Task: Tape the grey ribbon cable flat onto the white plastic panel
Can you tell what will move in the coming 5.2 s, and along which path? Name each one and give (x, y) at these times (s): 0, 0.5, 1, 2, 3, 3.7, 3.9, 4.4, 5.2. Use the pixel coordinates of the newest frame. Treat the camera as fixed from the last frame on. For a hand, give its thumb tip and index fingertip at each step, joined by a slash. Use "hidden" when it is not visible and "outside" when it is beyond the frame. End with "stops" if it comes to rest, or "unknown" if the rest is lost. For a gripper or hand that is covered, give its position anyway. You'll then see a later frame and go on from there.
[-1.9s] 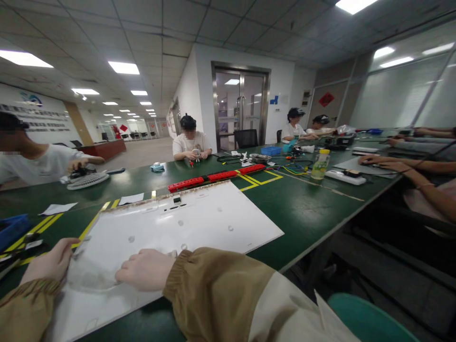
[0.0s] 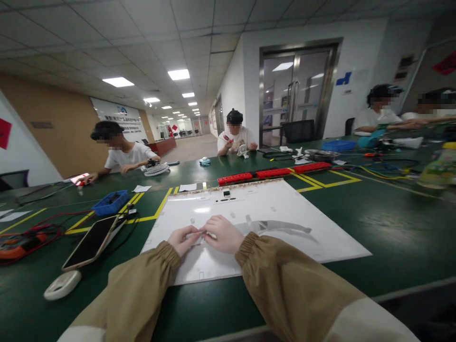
left hand: (202, 234)/(201, 237) (199, 228)/(198, 230) (198, 231)/(198, 218) (199, 233)/(200, 221) (201, 231)/(202, 224) (199, 228)/(202, 226) (200, 229)/(202, 227) (199, 232)/(198, 215) (200, 235)/(202, 219)
right hand: (204, 236)/(201, 234) (203, 240)/(202, 229) (204, 239)/(201, 228) (203, 236)/(200, 228) (204, 231)/(202, 230) (203, 230)/(202, 229) (203, 230)/(203, 231) (203, 233)/(200, 223) (202, 237)/(201, 228)

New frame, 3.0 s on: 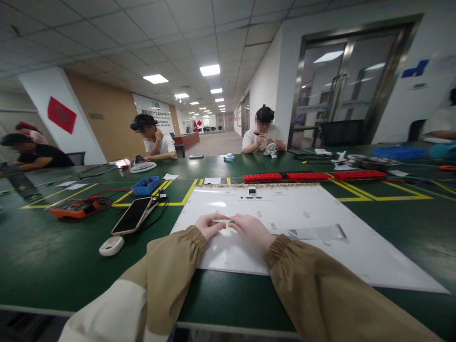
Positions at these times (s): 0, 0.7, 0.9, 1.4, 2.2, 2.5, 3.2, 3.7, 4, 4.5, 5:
left hand: (228, 225)/(228, 219) (226, 221)/(227, 220) (227, 222)/(227, 221) (226, 225)/(224, 208) (227, 228)/(228, 213) (229, 229)/(229, 215) (227, 225)/(228, 216) (226, 224)/(226, 215) stops

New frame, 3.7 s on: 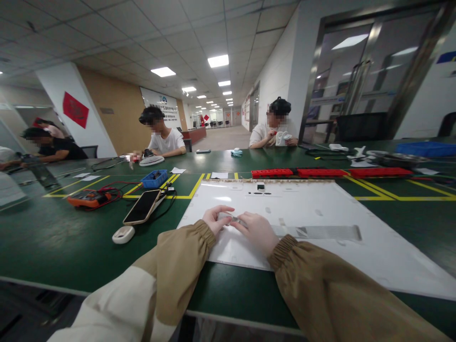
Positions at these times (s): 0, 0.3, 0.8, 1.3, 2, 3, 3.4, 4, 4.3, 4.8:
left hand: (234, 218)/(234, 210) (233, 219)/(233, 210) (234, 216)/(233, 207) (235, 217)/(234, 207) (234, 215)/(231, 212) (234, 214)/(229, 214) (233, 216)/(232, 214) (231, 224)/(238, 217) (231, 226)/(237, 221) (236, 228)/(237, 228)
right hand: (232, 222)/(236, 225) (231, 223)/(235, 226) (233, 220)/(236, 227) (233, 221)/(232, 224) (234, 218)/(238, 226) (233, 223)/(231, 212) (233, 223)/(232, 210) (236, 220)/(235, 213) (237, 220)/(237, 218) (235, 224)/(239, 227)

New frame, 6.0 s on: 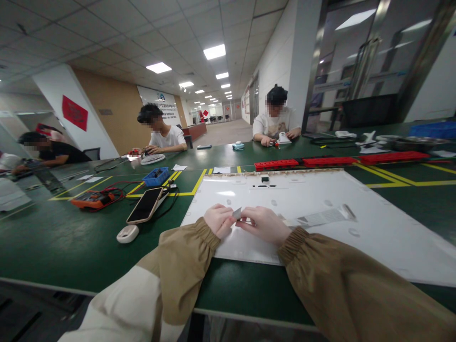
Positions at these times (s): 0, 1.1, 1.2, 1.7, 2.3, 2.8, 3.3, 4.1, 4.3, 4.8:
grey ribbon cable: (294, 222) (295, 222) (294, 222) (295, 225) (292, 222) (289, 219) (242, 206) (242, 206) (242, 205) (241, 201)
left hand: (234, 218)/(237, 223) (248, 231)/(248, 217) (249, 234)/(248, 217) (248, 236)/(249, 215) (239, 213)/(243, 208) (230, 204)/(232, 201) (216, 194)/(216, 194) (207, 188)/(206, 187) stops
right hand: (237, 224)/(241, 223) (249, 221)/(236, 207) (250, 221)/(236, 206) (247, 220)/(236, 206) (245, 217)/(238, 203) (248, 214)/(240, 204) (247, 214)/(244, 205) (246, 213)/(246, 207) (246, 212)/(248, 207) (249, 208)/(251, 205)

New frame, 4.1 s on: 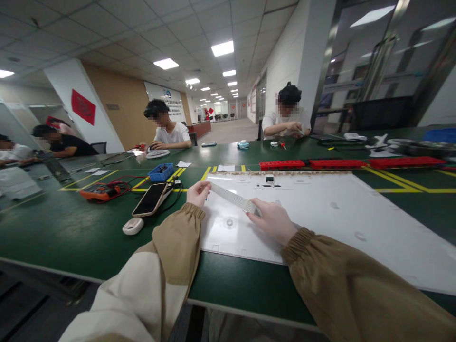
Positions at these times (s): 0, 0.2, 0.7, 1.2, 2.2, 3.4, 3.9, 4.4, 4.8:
grey ribbon cable: (246, 204) (246, 204) (246, 200) (247, 196) (247, 193) (241, 202) (244, 203) (249, 207) (248, 210)
left hand: (212, 185)/(210, 184) (212, 185)/(211, 184) (211, 185)/(210, 184) (213, 186)/(212, 185) (218, 187)/(216, 188) (203, 180)/(203, 179) (206, 182)/(207, 182) (212, 201)/(210, 202) (210, 205)/(209, 205)
right hand: (250, 212)/(250, 205) (250, 211)/(252, 206) (253, 207)/(256, 204) (256, 204)/(256, 195) (257, 201)/(255, 193) (251, 208)/(245, 211) (252, 206)/(251, 209) (261, 209)/(258, 207) (259, 211)/(253, 209)

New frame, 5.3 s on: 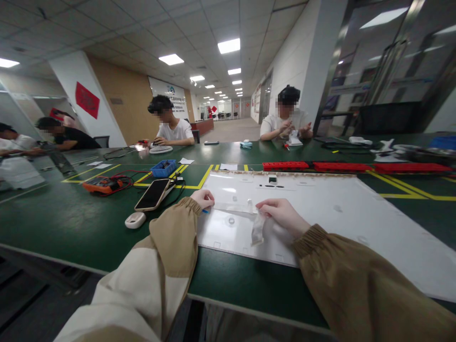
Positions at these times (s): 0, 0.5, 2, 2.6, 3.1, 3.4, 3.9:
grey ribbon cable: (250, 210) (250, 211) (271, 243) (273, 246) (275, 241) (272, 238) (267, 244)
left hand: (212, 203)/(213, 202) (213, 202)/(214, 201) (239, 215)/(249, 210) (238, 216)/(248, 210) stops
right hand: (262, 210)/(256, 209) (263, 214)/(258, 213) (257, 214)/(252, 211) (256, 214)/(254, 204) (259, 208)/(252, 205) (257, 209)/(253, 207) (249, 217)/(250, 210)

